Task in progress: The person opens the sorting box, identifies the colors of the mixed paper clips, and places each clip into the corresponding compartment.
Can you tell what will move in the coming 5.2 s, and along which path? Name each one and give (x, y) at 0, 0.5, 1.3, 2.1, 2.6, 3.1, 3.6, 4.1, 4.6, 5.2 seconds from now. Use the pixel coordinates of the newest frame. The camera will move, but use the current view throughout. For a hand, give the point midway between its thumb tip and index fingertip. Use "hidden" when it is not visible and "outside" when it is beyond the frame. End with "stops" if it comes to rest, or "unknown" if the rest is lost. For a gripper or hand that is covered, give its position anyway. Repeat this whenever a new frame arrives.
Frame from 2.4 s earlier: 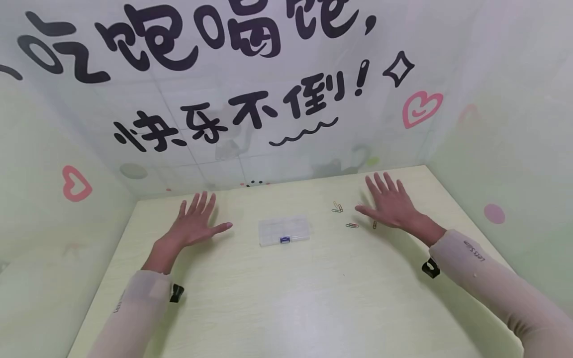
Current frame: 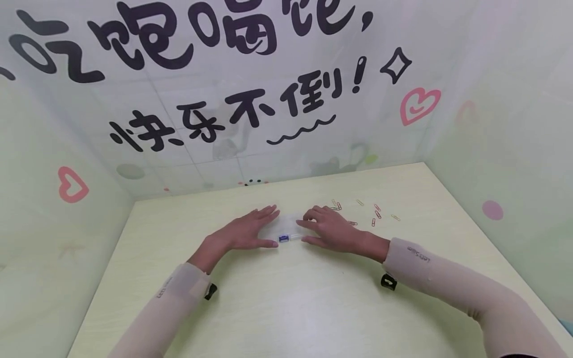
right hand: (291, 231) (284, 234) (280, 238) (279, 237) (281, 242) (282, 244) (290, 229) (294, 223) stops

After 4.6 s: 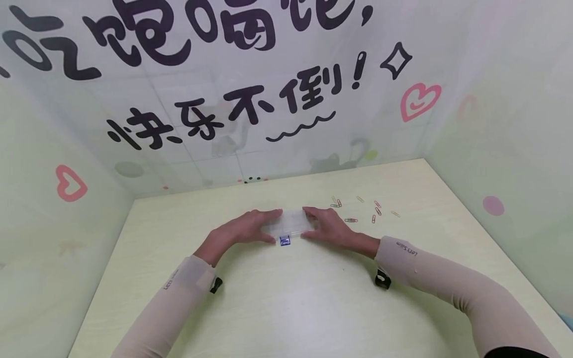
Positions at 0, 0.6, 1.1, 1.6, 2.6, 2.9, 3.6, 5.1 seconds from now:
left hand: (271, 226) (269, 224) (265, 216) (256, 197) (254, 200) (256, 207) unknown
right hand: (294, 222) (294, 222) (294, 222) (294, 223) (294, 223) (294, 222) (293, 222) (322, 208)

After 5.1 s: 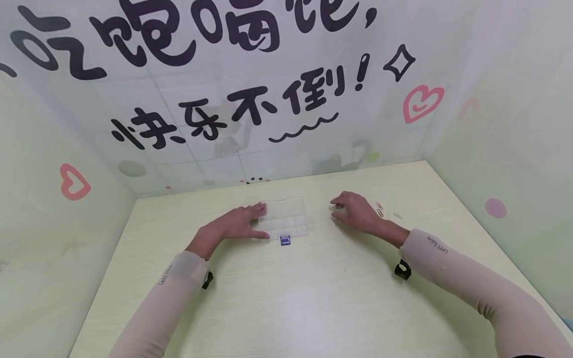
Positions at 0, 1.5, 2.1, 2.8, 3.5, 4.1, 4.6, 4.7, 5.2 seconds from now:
green paper clip: (335, 207) (336, 208) (335, 207) (318, 209) (301, 214) stops
right hand: (324, 209) (329, 208) (328, 208) (313, 210) (295, 214) (295, 213) (305, 210) (309, 210) (324, 212)

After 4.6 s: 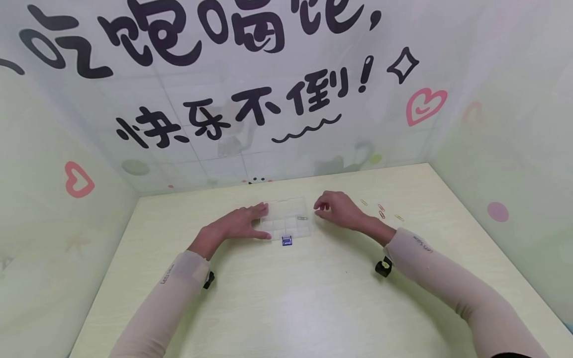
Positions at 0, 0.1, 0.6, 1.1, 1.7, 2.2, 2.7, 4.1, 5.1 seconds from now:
green paper clip: hidden hidden hidden (350, 222) (351, 223) (351, 223) (350, 222) (312, 213) (301, 218)
right hand: (307, 211) (311, 211) (327, 212) (337, 217) (343, 222) (344, 223) (343, 221) (306, 212) (294, 216)

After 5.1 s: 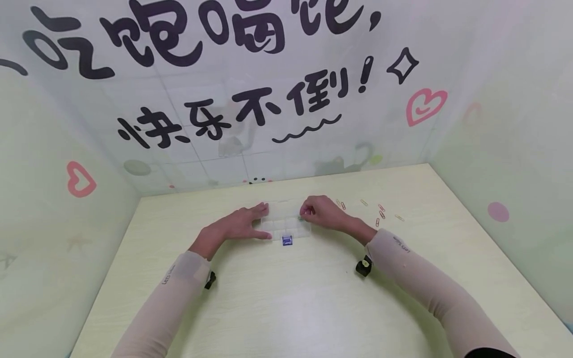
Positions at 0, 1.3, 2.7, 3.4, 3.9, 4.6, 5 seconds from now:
pink paper clip: hidden hidden (355, 221) (354, 223) (344, 219) (317, 221) (306, 225)
right hand: (294, 216) (323, 209) (349, 222) (347, 223) (339, 219) (312, 222) (300, 225)

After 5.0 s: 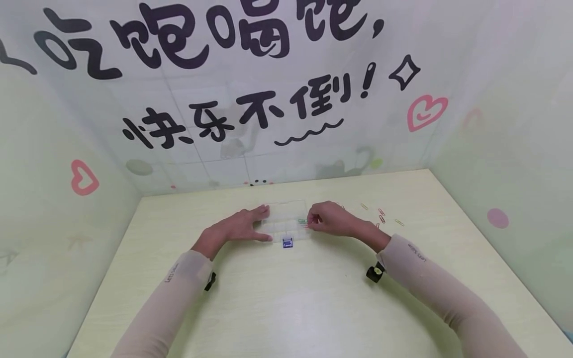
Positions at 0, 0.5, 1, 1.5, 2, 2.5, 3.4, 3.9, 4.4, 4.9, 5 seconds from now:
right hand: (301, 227) (298, 228) (313, 221) (333, 215) (350, 210) (364, 209) (372, 211) stops

